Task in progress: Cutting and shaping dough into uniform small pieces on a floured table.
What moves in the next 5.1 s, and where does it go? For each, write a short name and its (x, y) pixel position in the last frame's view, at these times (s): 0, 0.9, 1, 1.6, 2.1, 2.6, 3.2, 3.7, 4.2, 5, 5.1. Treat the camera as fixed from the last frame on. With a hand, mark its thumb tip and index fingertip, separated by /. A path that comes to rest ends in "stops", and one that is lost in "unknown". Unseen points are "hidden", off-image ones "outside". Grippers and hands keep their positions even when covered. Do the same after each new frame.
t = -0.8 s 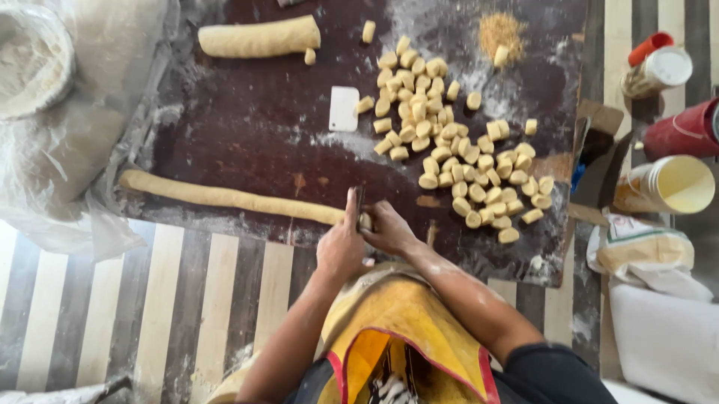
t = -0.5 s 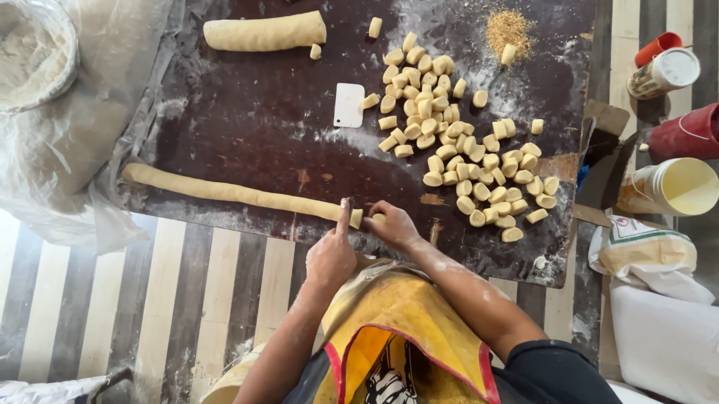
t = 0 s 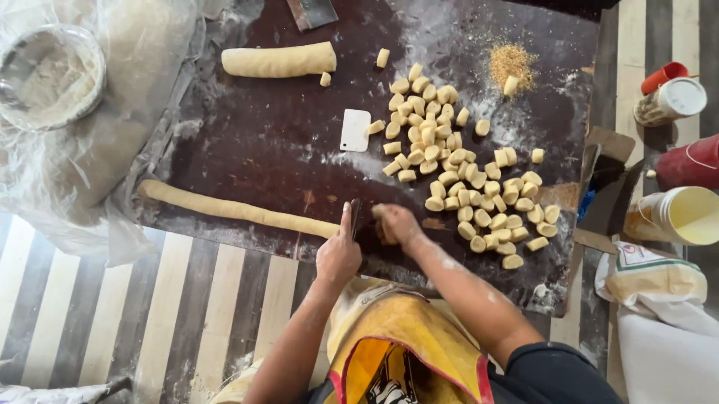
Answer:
metal dough scraper: (354, 219) (348, 219) (351, 221) (330, 223) (331, 218) (334, 202) (313, 220) (326, 206) (313, 210) (312, 201) (308, 201)
left hand: (350, 246)/(343, 204) (346, 247)/(335, 204) (348, 250)/(343, 203) (329, 253)/(324, 207) (329, 246)/(322, 200) (333, 225)/(327, 186) (311, 247)/(297, 205) (323, 229)/(318, 190) (311, 236)/(304, 192) (310, 223)/(302, 185) (308, 223)/(299, 183)
right hand: (377, 208)/(374, 210) (354, 246)/(360, 215) (353, 241)/(357, 217) (358, 231)/(358, 218) (354, 227)/(354, 221) (342, 234)/(346, 216) (361, 189)/(364, 179) (335, 233)/(338, 214) (325, 227)/(326, 205) (321, 228)/(327, 209) (326, 222)/(331, 213)

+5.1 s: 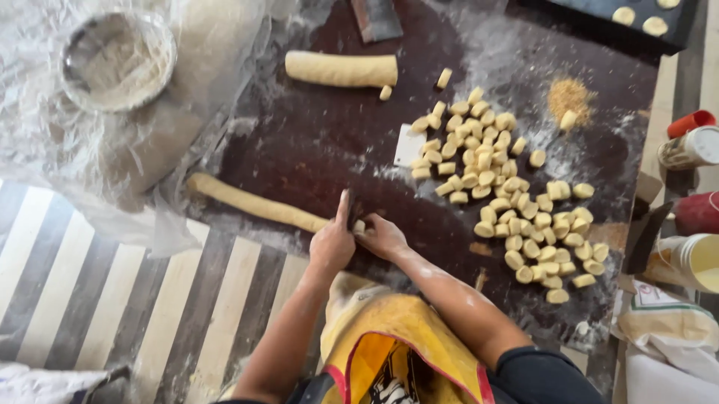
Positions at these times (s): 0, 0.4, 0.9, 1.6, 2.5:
metal dough scraper: (348, 209) (347, 216) (326, 214) (313, 220) (314, 199)
small cut dough pieces: (359, 227) (422, 151) hidden hidden hidden
left hand: (346, 231)/(342, 190) (340, 240)/(334, 199) (320, 239)/(315, 192) (309, 250)/(307, 204) (308, 229)/(308, 185)
right hand: (358, 230)/(362, 221) (435, 149)/(431, 138) (336, 234)/(342, 205) (337, 233)/(339, 218) (324, 230)/(330, 209)

